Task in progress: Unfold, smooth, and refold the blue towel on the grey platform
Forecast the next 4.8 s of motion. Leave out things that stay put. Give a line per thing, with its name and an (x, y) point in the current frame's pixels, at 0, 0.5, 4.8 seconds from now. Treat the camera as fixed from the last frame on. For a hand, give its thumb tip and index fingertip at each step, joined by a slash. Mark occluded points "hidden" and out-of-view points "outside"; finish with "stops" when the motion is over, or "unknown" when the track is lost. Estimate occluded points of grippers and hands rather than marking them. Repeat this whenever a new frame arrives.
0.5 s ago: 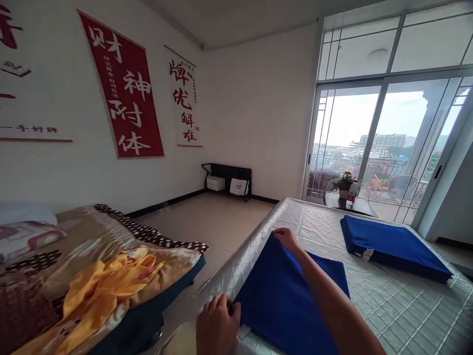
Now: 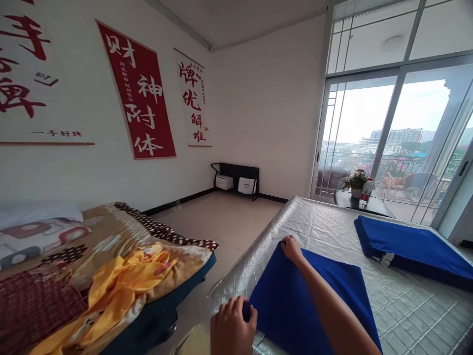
left hand: (249, 307)/(251, 307) (249, 309)/(253, 300) outside
right hand: (283, 244)/(280, 243) (308, 240)/(304, 236) unknown

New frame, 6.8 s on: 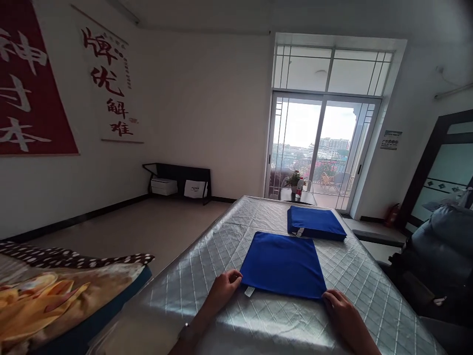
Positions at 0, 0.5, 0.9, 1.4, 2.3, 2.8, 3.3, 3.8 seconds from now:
left hand: (242, 276)/(243, 279) (234, 288)/(238, 290) (233, 287)/(236, 291) (233, 290)/(236, 293) (318, 289)/(314, 275) (258, 275)/(245, 264) (255, 277)/(243, 264) (254, 277)/(243, 265)
right hand: (327, 299)/(320, 300) (328, 309)/(322, 313) (330, 312)/(324, 318) (308, 289)/(310, 275) (313, 296)/(312, 278) (311, 293)/(313, 277) stops

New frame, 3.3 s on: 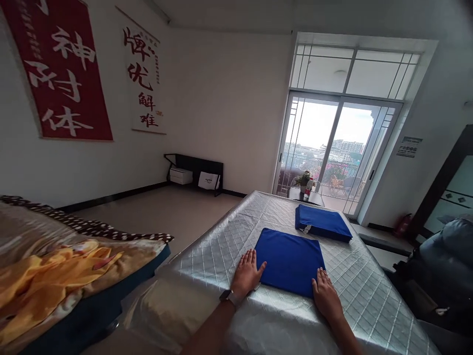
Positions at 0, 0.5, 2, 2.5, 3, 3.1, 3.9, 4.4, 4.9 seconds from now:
left hand: (265, 263)/(254, 251) (264, 263)/(254, 252) (264, 264)/(256, 252) (264, 264)/(256, 252) (263, 267)/(257, 253) (263, 267)/(258, 254) (292, 264)/(283, 252) (292, 262)/(286, 250) (265, 253)/(257, 243)
right hand: (314, 284)/(317, 271) (314, 283)/(317, 271) (313, 283)/(316, 271) (313, 284)/(317, 271) (311, 285)/(316, 273) (311, 286)/(316, 274) (309, 272)/(315, 262) stops

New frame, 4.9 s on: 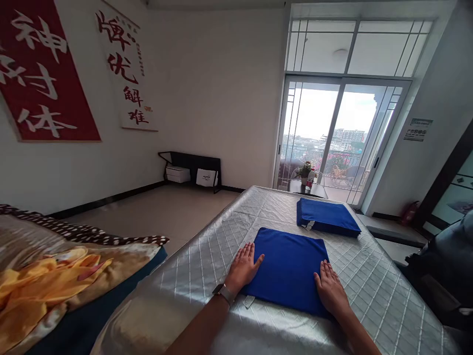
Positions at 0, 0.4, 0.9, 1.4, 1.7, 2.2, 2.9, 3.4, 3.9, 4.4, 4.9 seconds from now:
left hand: (263, 257)/(254, 244) (261, 255)/(253, 244) (262, 255)/(255, 244) (285, 258)/(278, 245) (326, 254)/(324, 244) (287, 238)/(280, 232) (272, 234)/(264, 228) (272, 234)/(264, 228) (271, 235)/(265, 228) (278, 237)/(274, 230) (328, 251)/(329, 245)
right hand: (316, 277)/(322, 265) (314, 253)/(318, 244) (312, 250)/(316, 242) (314, 251)/(317, 243) (317, 256)/(316, 244) (315, 250)/(317, 242) (313, 249)/(317, 241) (313, 248)/(318, 241) (314, 248)/(320, 241) (314, 249)/(318, 241) (317, 254)/(317, 242)

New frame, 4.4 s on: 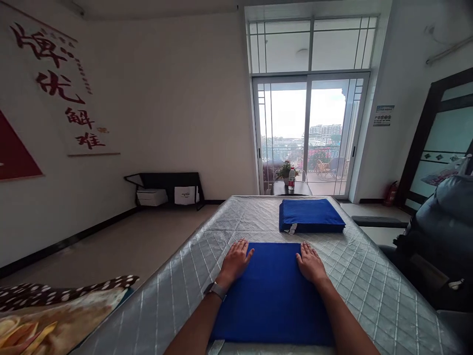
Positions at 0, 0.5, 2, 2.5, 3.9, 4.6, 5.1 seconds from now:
left hand: (255, 251)/(251, 243) (311, 256)/(313, 248) (253, 248)/(247, 242) (253, 248)/(247, 242) (253, 249)/(247, 242) (306, 256)/(307, 245) (261, 251)/(255, 243)

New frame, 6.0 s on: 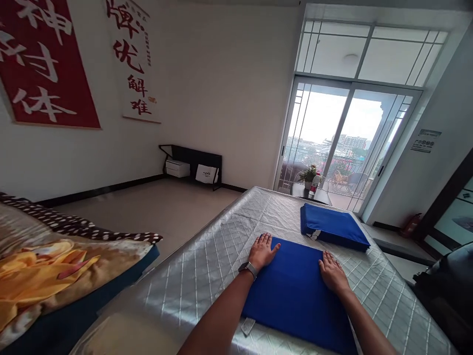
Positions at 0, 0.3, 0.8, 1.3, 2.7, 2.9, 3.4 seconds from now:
left hand: (279, 244)/(271, 236) (279, 244)/(272, 236) (279, 245)/(271, 236) (284, 246)/(280, 236) (277, 253)/(268, 242) stops
right hand: (321, 263)/(325, 252) (320, 268)/(323, 257) (319, 269)/(323, 259) (319, 269)/(323, 259) (321, 270)/(324, 259) (321, 270)/(324, 259) (324, 278)/(327, 266)

